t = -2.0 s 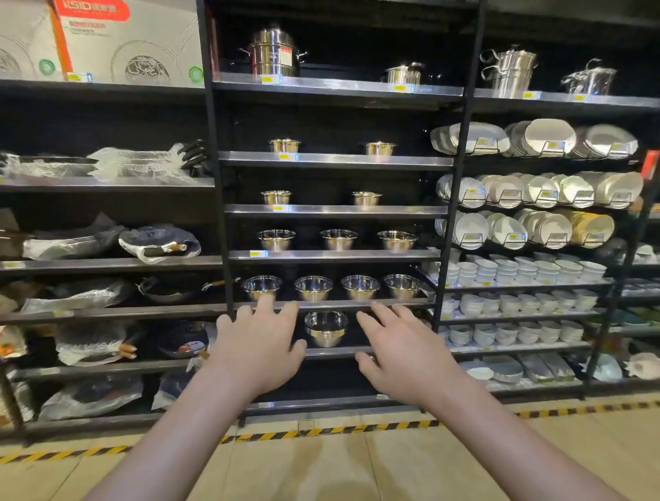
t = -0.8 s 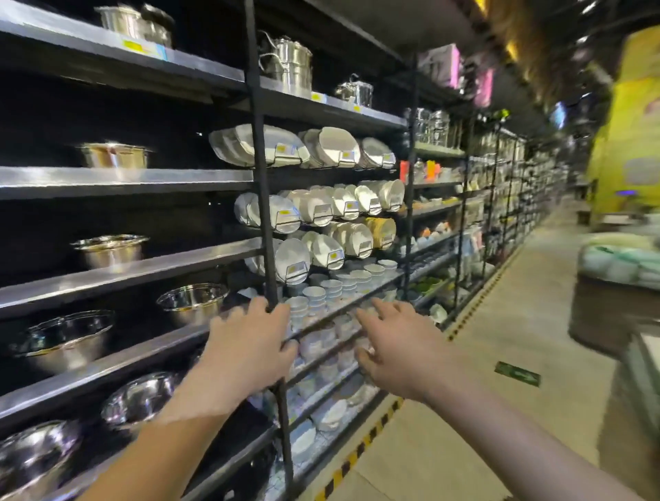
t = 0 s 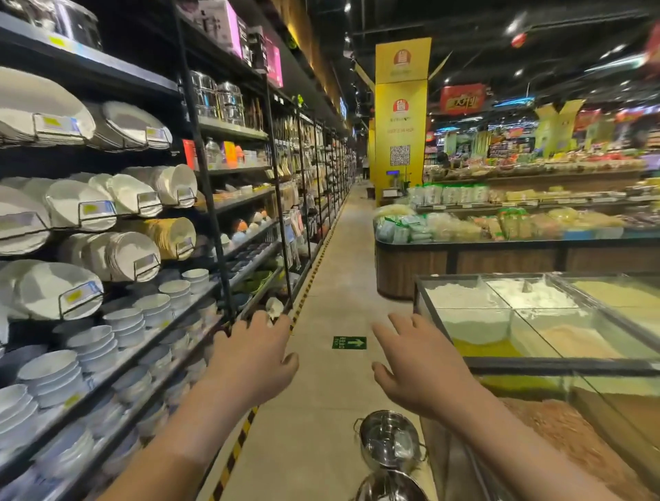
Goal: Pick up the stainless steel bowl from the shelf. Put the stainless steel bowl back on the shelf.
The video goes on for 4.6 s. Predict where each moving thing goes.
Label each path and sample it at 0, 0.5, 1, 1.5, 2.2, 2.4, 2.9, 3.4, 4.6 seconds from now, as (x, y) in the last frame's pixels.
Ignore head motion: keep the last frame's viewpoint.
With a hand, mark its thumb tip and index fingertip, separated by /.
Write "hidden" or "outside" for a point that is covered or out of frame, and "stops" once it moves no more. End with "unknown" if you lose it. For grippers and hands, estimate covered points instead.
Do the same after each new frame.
divided steel pot with sticker: (392, 490) (392, 490) (392, 490) (392, 490) outside outside outside (376, 474) (366, 280)
left hand: (299, 350)/(289, 319) (322, 306)/(319, 294) (348, 348)/(345, 339) (360, 476)/(357, 466) outside outside outside (346, 459)/(343, 438) (337, 262)/(330, 263)
right hand: (370, 361)/(374, 336) (371, 320)/(378, 303) (385, 359)/(389, 351) (396, 491)/(396, 486) outside outside outside (410, 474)/(416, 455) (391, 267)/(402, 266)

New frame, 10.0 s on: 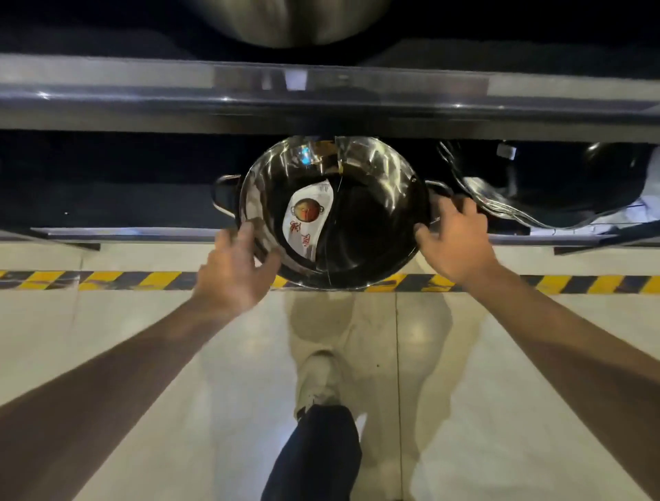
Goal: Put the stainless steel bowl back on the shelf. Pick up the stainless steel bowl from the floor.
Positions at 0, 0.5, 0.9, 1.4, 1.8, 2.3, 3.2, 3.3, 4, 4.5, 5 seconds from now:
divided steel pot with sticker: (334, 212) (411, 96) hidden hidden hidden hidden hidden hidden hidden hidden hidden
left hand: (281, 247)/(263, 228) (306, 230)/(291, 216) (325, 261)/(306, 229) unknown
right hand: (417, 225)/(430, 197) (373, 250)/(376, 227) (432, 280)/(432, 243) unknown

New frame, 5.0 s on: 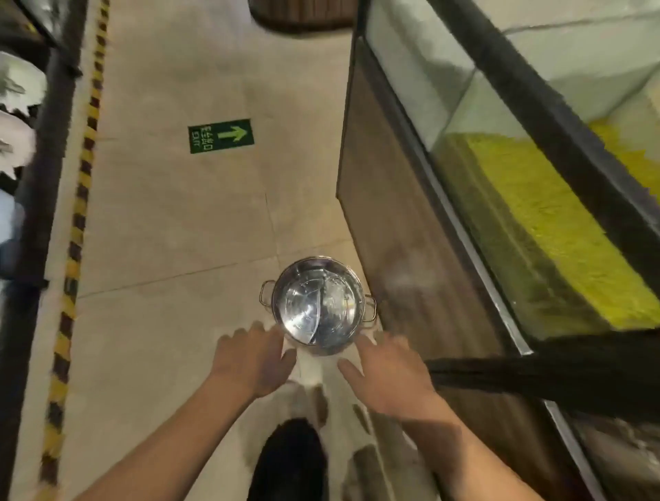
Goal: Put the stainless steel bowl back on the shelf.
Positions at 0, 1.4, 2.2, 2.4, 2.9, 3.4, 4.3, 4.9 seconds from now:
divided steel pot with glass lid: (319, 304) (312, 314) (292, 317) (293, 334) hidden hidden hidden hidden
left hand: (294, 347)/(278, 334) (285, 303)/(273, 290) (226, 296)/(200, 271) (179, 290)/(142, 250) unknown
right hand: (340, 357)/(354, 340) (332, 310)/(348, 296) (333, 289)/(361, 254) (365, 289)/(398, 229) unknown

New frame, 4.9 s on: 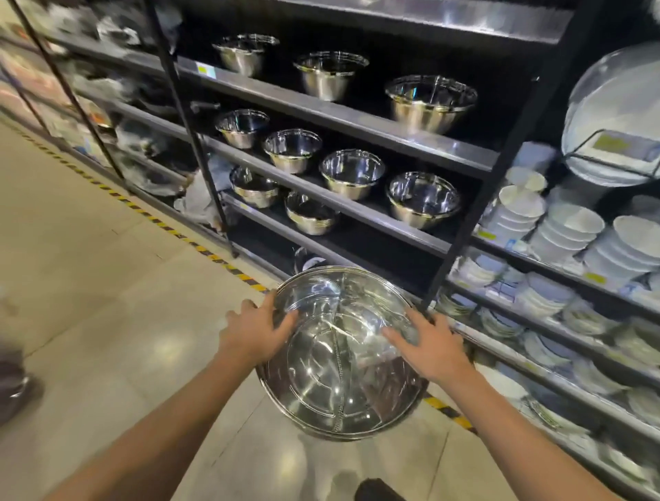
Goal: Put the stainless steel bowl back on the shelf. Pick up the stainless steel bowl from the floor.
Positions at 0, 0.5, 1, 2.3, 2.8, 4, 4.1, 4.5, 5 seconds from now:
divided steel pot with glass lid: (341, 351) (338, 264) (344, 249) (363, 255) (363, 247) (369, 231) (369, 231) (369, 231) hidden
left hand: (298, 311)/(274, 289) (307, 235)/(287, 229) (333, 228)/(323, 219) (346, 246)/(343, 237) (346, 269)/(344, 248) (342, 241)/(342, 242) (344, 232)/(345, 231) (316, 187)/(316, 183) (190, 168)/(188, 161)
right hand: (385, 327)/(406, 307) (371, 245)/(386, 244) (377, 250)/(397, 253) (390, 255)/(399, 271) (362, 274)/(390, 270) (373, 265)/(385, 264) (373, 250)/(385, 250) (356, 194)/(374, 200) (238, 162)/(259, 163)

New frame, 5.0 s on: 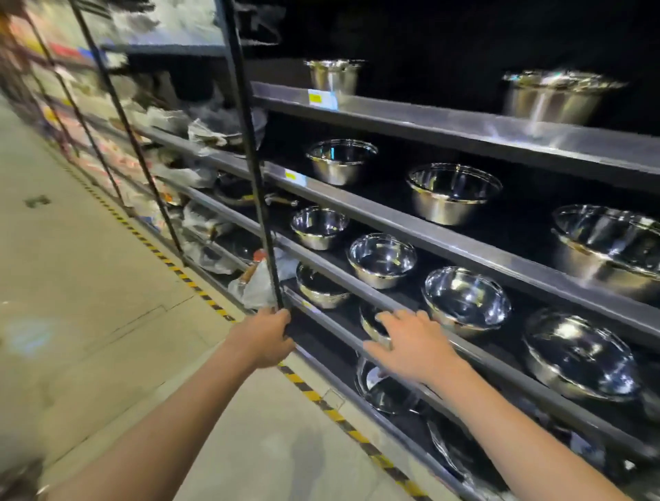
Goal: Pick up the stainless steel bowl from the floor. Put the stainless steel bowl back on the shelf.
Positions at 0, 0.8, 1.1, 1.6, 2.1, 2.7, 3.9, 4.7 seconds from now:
left hand: (292, 336)/(286, 319) outside outside outside outside outside outside outside
right hand: (363, 342)/(383, 330) outside outside outside outside outside outside/(26, 484) outside

